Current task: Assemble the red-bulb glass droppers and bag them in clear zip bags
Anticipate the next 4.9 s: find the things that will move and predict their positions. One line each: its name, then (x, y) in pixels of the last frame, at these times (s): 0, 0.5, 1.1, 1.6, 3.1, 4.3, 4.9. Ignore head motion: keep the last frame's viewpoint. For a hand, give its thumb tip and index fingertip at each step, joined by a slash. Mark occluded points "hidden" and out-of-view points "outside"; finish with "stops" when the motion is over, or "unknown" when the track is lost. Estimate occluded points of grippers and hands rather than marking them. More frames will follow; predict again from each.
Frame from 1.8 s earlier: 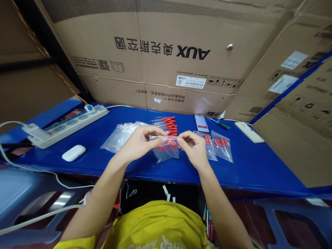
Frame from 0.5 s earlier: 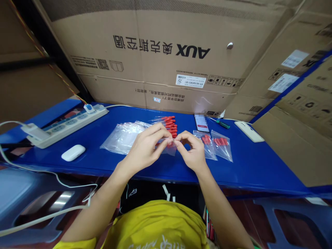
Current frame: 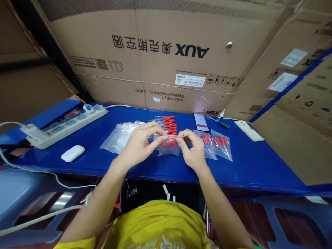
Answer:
clear zip bag of droppers: (168, 145) (168, 145) (168, 145) (170, 145) (193, 145) (197, 142) (197, 142)
left hand: (167, 135)/(166, 139) (168, 138)/(167, 140) (169, 141)/(169, 143) (172, 140)/(171, 142) (143, 119)/(142, 118) (133, 132)/(135, 124) (138, 127)/(140, 123)
right hand: (177, 138)/(178, 142) (174, 141)/(174, 142) (174, 143)/(173, 144) (176, 142)/(174, 144) (195, 134)/(203, 128) (169, 145)/(162, 139) (176, 137)/(168, 134)

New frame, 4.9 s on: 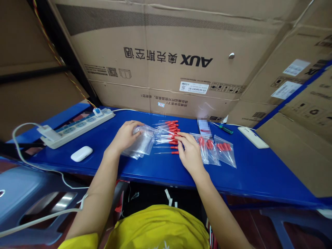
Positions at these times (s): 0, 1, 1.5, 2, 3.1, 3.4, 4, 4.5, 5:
clear zip bag: (140, 141) (140, 138) (148, 148) (150, 144) (156, 150) (157, 150) (159, 144) (151, 137) (153, 139)
red-bulb glass dropper: hidden (171, 140) (182, 135) (171, 143) hidden hidden hidden (167, 147) (169, 142)
left hand: (143, 131)/(145, 126) (145, 123)/(143, 118) (157, 130)/(157, 125) (165, 138)/(163, 130) (170, 138)/(164, 145) (170, 139)/(166, 144) (166, 151)/(172, 133) (158, 143)/(162, 125) (158, 144)/(163, 128)
right hand: (180, 142)/(172, 138) (186, 138)/(181, 138) (197, 132)/(194, 133) (178, 142)/(177, 139) (167, 150)/(168, 150) (168, 149)/(169, 150) (166, 153)/(161, 141) (174, 147)/(171, 144) (178, 142)/(175, 141)

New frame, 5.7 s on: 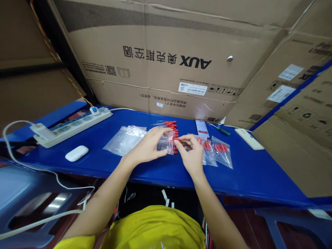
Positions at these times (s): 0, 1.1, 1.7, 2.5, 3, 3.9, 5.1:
clear zip bag: (161, 142) (155, 137) (160, 141) (160, 142) (154, 135) (156, 137) (156, 138)
red-bulb glass dropper: hidden (167, 150) (172, 140) (163, 141) hidden hidden hidden
red-bulb glass dropper: hidden hidden hidden hidden (167, 141) (176, 134) hidden
left hand: (168, 150)/(173, 132) (161, 143)/(166, 127) (166, 148)/(172, 132) (165, 148)/(172, 131) (161, 139)/(163, 122) (159, 140)/(162, 125) (162, 141)/(165, 126)
right hand: (176, 140)/(178, 141) (178, 146)/(176, 148) (182, 138)/(184, 136) (173, 143)/(167, 138) (177, 145)/(173, 137) (189, 137)/(185, 134) (175, 147)/(173, 145)

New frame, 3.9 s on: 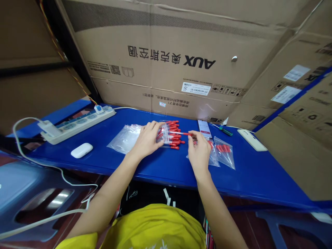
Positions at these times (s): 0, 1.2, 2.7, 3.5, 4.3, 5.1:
clear zip bag: (159, 136) (159, 137) (162, 140) (161, 138) (166, 143) (169, 140)
red-bulb glass dropper: (169, 147) (170, 145) (165, 140) hidden hidden hidden
red-bulb glass dropper: hidden hidden hidden (178, 132) (170, 139) hidden
left hand: (162, 139)/(165, 124) (165, 140)/(168, 126) (170, 144)/(175, 128) (164, 143)/(170, 128) (172, 150)/(179, 133) (178, 152)/(176, 120)
right hand: (192, 137)/(188, 134) (178, 146)/(176, 144) (182, 142)/(179, 136) (190, 136)/(187, 135) (179, 139)/(176, 137) (177, 140)/(177, 140)

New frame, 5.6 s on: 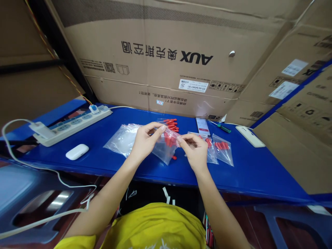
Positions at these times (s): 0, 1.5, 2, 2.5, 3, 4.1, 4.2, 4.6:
clear zip bag: (166, 145) (172, 149) (172, 153) (174, 157) (174, 158) (171, 156) stops
left hand: (167, 127)/(167, 130) (176, 134)/(174, 141) (179, 138)/(177, 143) (180, 143)/(178, 146) (181, 143)/(178, 146) (176, 138)/(174, 142) (178, 140)/(176, 143) (178, 141)/(177, 144)
right hand: (179, 139)/(180, 141) (180, 144)/(180, 139) (179, 144)/(181, 146) (177, 146)/(180, 149) (177, 147)/(180, 151) (176, 144)/(178, 148) stops

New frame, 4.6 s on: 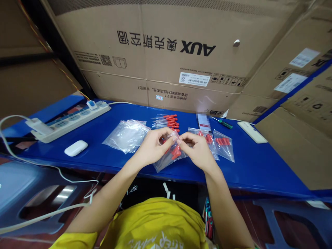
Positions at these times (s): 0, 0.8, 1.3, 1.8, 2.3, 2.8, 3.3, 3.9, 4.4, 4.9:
clear zip bag: (170, 152) (168, 148) (168, 148) (169, 148) (168, 148) (172, 148) (176, 144) (175, 149) (173, 143) (169, 143)
left hand: (177, 137)/(176, 140) (174, 135)/(174, 138) (175, 134)/(175, 139) (176, 137)/(175, 140) (174, 138)/(173, 142) (176, 131)/(174, 140) (183, 138)/(180, 133) (181, 136)/(178, 134) (178, 138)/(175, 133) (176, 139)/(172, 132)
right hand: (175, 140)/(177, 145) (179, 139)/(179, 143) (176, 141)/(177, 142) (177, 142)/(178, 144) (175, 143)/(176, 143) (180, 137)/(180, 140) (181, 137)/(188, 128) (182, 137)/(187, 129) (178, 140)/(181, 131) (177, 138)/(179, 139)

